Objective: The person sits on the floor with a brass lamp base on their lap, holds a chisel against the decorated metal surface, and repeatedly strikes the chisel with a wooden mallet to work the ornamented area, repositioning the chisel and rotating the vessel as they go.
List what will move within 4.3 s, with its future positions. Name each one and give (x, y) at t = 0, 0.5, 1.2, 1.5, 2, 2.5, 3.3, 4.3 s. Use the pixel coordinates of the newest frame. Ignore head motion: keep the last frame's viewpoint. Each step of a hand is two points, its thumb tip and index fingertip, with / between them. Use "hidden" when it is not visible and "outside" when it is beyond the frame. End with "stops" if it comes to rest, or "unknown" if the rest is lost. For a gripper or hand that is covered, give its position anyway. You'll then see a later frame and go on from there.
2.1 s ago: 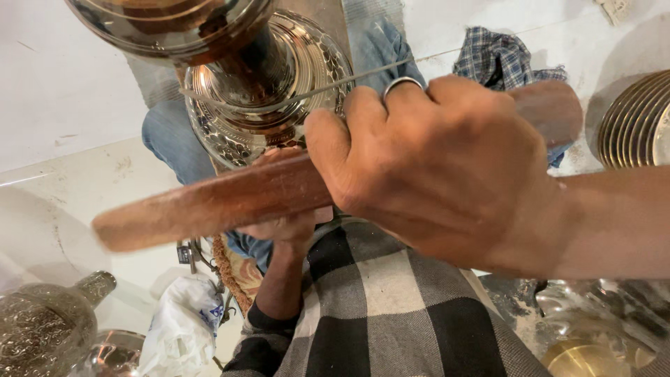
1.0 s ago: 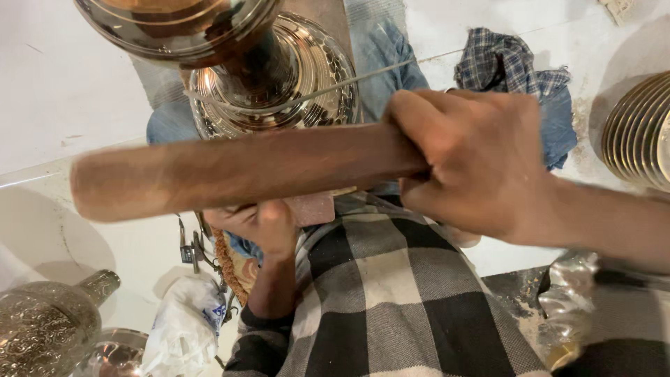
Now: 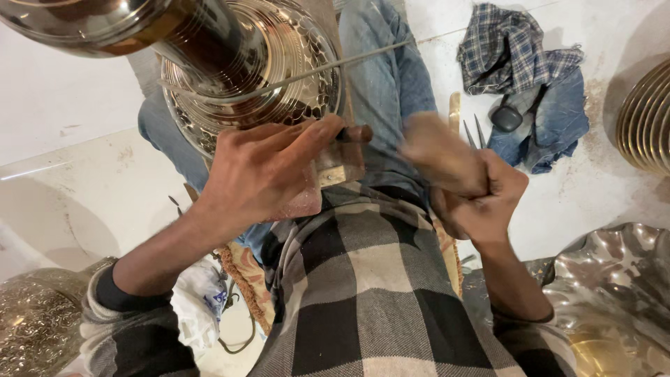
wooden mallet stick: (450, 162) (427, 142) (553, 140) (432, 135) (424, 148) (505, 148) (525, 109) (401, 106)
small dark metal chisel: (348, 134) (339, 133) (334, 134) (340, 131) (338, 131) (340, 129) (334, 127) (299, 116)
left hand: (312, 149)/(336, 123) (316, 146)/(330, 121) (302, 140)/(322, 118) (302, 136)/(328, 115) (303, 132)/(328, 115) (308, 137)/(328, 116) (296, 141)/(323, 107) (291, 144)/(291, 103)
right hand: (448, 178)/(454, 171) (443, 174)/(455, 166) (451, 149)/(467, 139) (446, 167)/(461, 148) (445, 178)/(455, 152) (437, 168)/(455, 158) (443, 150)/(454, 146) (449, 138)/(458, 122)

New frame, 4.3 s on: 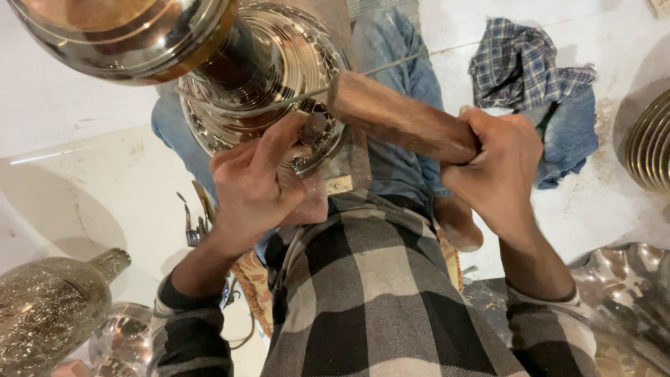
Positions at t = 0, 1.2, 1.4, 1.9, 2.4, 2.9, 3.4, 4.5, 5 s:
wooden mallet stick: (410, 123) (500, 125) (512, 127) (431, 122) (447, 138) (479, 101) (564, 96) (423, 113) (507, 93)
small dark metal chisel: (310, 132) (318, 143) (319, 144) (325, 141) (329, 139) (338, 129) (335, 127) (334, 117) (333, 113)
left hand: (301, 157)/(303, 120) (292, 163)/(305, 123) (298, 166)/(305, 122) (290, 155)/(308, 121) (293, 159)/(314, 117) (293, 138)/(325, 111) (286, 152)/(321, 110) (305, 156)/(321, 98) (301, 149)/(318, 93)
right hand: (456, 156)/(465, 141) (454, 157)/(468, 140) (451, 148)/(463, 135) (461, 152)/(467, 136) (470, 167)/(481, 145) (431, 142)/(437, 135) (449, 127)/(467, 118) (438, 127)/(451, 113) (431, 136)/(442, 121)

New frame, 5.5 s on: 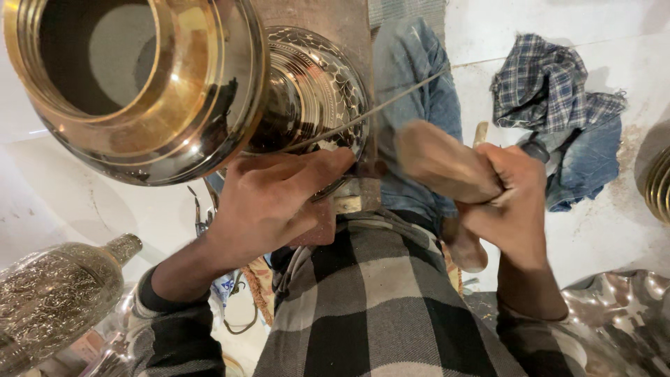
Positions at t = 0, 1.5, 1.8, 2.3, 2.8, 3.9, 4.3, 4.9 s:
wooden mallet stick: (455, 168) (549, 114) (456, 127) (509, 117) (471, 103) (441, 134) (465, 128) (470, 131)
small dark metal chisel: (354, 169) (366, 151) (362, 142) (359, 148) (358, 137) (362, 143) (367, 142) (368, 144)
left hand: (317, 196)/(342, 153) (316, 167)/(352, 134) (312, 179)/(346, 127) (319, 174)/(343, 135) (312, 170)/(345, 122) (319, 179)/(350, 128) (318, 170)/(353, 128) (319, 181)/(354, 129)
right hand: (461, 200)/(462, 175) (446, 166)/(462, 161) (464, 156)/(470, 149) (466, 152)/(480, 145) (452, 146)/(465, 140) (456, 167)/(464, 152) (455, 160)/(467, 153) (461, 160)/(469, 151)

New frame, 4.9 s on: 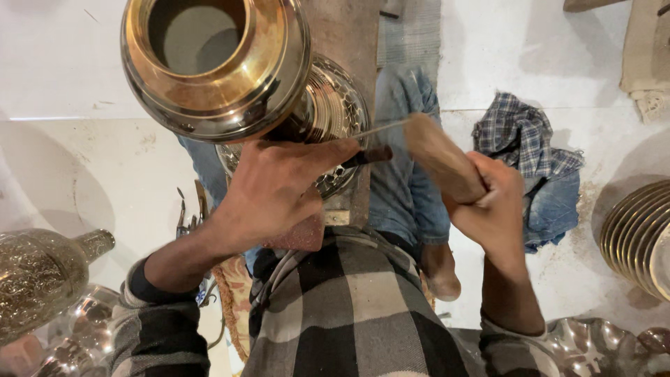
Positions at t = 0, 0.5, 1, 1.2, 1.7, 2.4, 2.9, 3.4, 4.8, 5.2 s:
wooden mallet stick: (448, 162) (499, 192) (426, 249) (436, 232) (278, 152) (369, 223) (387, 302) (411, 261) (378, 225) (382, 229)
small dark metal chisel: (360, 158) (283, 146) (197, 148) (215, 147) (219, 156) (251, 174) (268, 191) (269, 195) (275, 197) (272, 201)
engraved brass lamp base: (275, 111) (280, 112) (317, 93) (297, 99) (191, 144) stops
left hand: (313, 186)/(350, 143) (271, 159)/(275, 129) (221, 174)/(202, 141) (230, 169)/(209, 137) (231, 162)/(209, 144) (248, 165)/(237, 163) (253, 165)/(255, 184) (252, 165)/(255, 186) (255, 167)/(266, 190) (251, 168)/(265, 194)
right hand: (439, 187)/(446, 179) (418, 200)/(435, 194) (355, 209)/(371, 197) (348, 230)/(361, 214) (306, 243)/(310, 221) (325, 243)/(338, 235) (331, 254)/(341, 253) (377, 238)/(379, 239) (384, 235)/(391, 236) (390, 243)/(399, 239)

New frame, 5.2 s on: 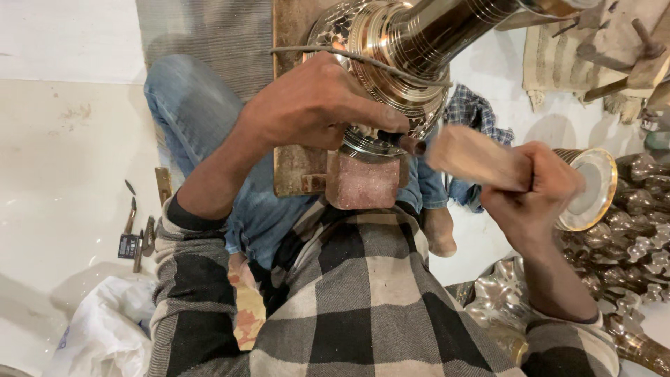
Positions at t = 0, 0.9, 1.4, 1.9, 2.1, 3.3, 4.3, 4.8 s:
wooden mallet stick: (484, 160) (483, 119) (463, 45) (434, 46) (424, 68) (380, 47) (422, 78) (459, 72)
small dark metal chisel: (394, 139) (337, 72) (336, 77) (339, 77) (345, 84) (352, 97) (355, 86) (387, 95)
left hand: (351, 113)/(405, 126) (327, 95)/(351, 62) (325, 87)/(337, 54) (333, 84)/(345, 63) (335, 82)/(348, 58) (331, 93)/(347, 81) (356, 105)/(361, 55) (359, 92)/(389, 78)
right hand: (490, 171)/(510, 162) (457, 185)/(472, 162) (484, 130)/(490, 109) (489, 144)/(509, 108) (483, 142)/(515, 114) (461, 156)/(494, 111) (480, 165)/(481, 137) (507, 162)/(490, 150)

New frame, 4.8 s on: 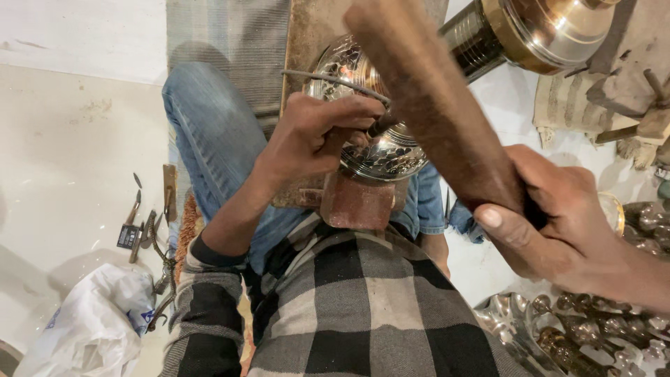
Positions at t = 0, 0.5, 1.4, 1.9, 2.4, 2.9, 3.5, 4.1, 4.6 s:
wooden mallet stick: (445, 115) (421, 128) (443, 108) (416, 121) (455, 99) (456, 104) (422, 126) (450, 187) (514, 223)
small dark metal chisel: (378, 127) (372, 134) (383, 131) (374, 136) (383, 134) (378, 134) (371, 140) (377, 159) (369, 128)
engraved brass lamp base: (377, 89) (377, 89) (377, 89) (377, 89) (377, 89) (377, 89) (377, 89) (377, 89) (418, 77)
left hand: (353, 121)/(380, 112) (347, 118)/(380, 113) (345, 121)/(383, 113) (348, 123)/(386, 113) (346, 126)/(387, 118) (358, 134)/(380, 120) (346, 143)/(381, 125) (357, 146)/(388, 144) (368, 141)/(373, 111)
right hand: (482, 208)/(471, 193) (468, 204)/(485, 193) (470, 202)/(481, 178) (458, 204)/(474, 172) (458, 204)/(474, 171) (458, 207)/(477, 178) (449, 208)/(470, 188) (473, 218)/(487, 195) (423, 191)/(441, 187)

